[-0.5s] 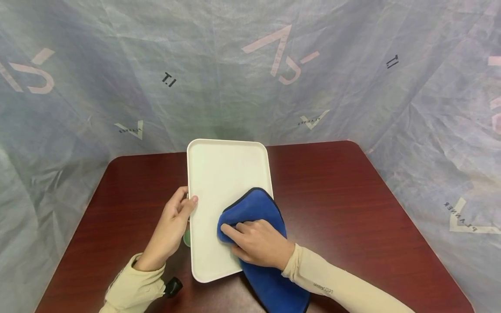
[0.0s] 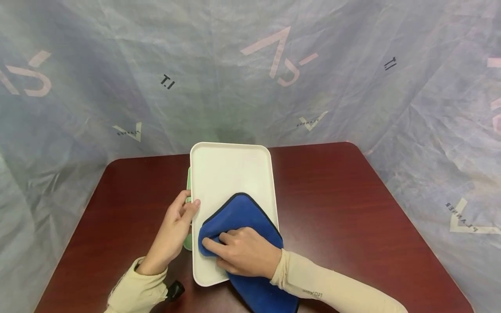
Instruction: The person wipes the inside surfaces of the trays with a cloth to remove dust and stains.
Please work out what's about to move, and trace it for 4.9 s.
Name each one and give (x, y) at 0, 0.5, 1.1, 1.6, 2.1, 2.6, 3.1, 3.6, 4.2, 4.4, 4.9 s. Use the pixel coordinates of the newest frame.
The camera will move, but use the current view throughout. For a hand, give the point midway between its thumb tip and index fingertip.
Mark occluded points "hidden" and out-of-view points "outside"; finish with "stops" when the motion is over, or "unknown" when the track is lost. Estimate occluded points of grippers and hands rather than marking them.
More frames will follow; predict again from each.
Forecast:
blue cloth with black trim: (247, 249) (245, 250) (252, 254) (272, 254) (288, 258) (289, 259) (288, 260) (270, 259) (251, 260) (246, 261) (246, 261)
right hand: (211, 250) (207, 256) (215, 260) (237, 243) (256, 233) (257, 233) (254, 238) (235, 256) (214, 271) (210, 275) (209, 277)

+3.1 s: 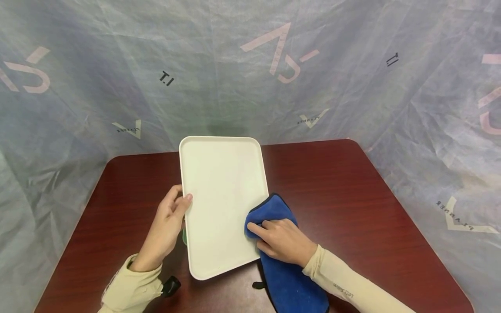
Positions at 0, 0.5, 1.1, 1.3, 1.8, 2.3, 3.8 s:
blue cloth with black trim: (287, 257) (269, 256) (250, 257) (246, 258) (245, 258) (257, 259) hidden
right hand: (253, 235) (234, 253) (214, 268) (210, 271) (209, 273) (224, 269) unknown

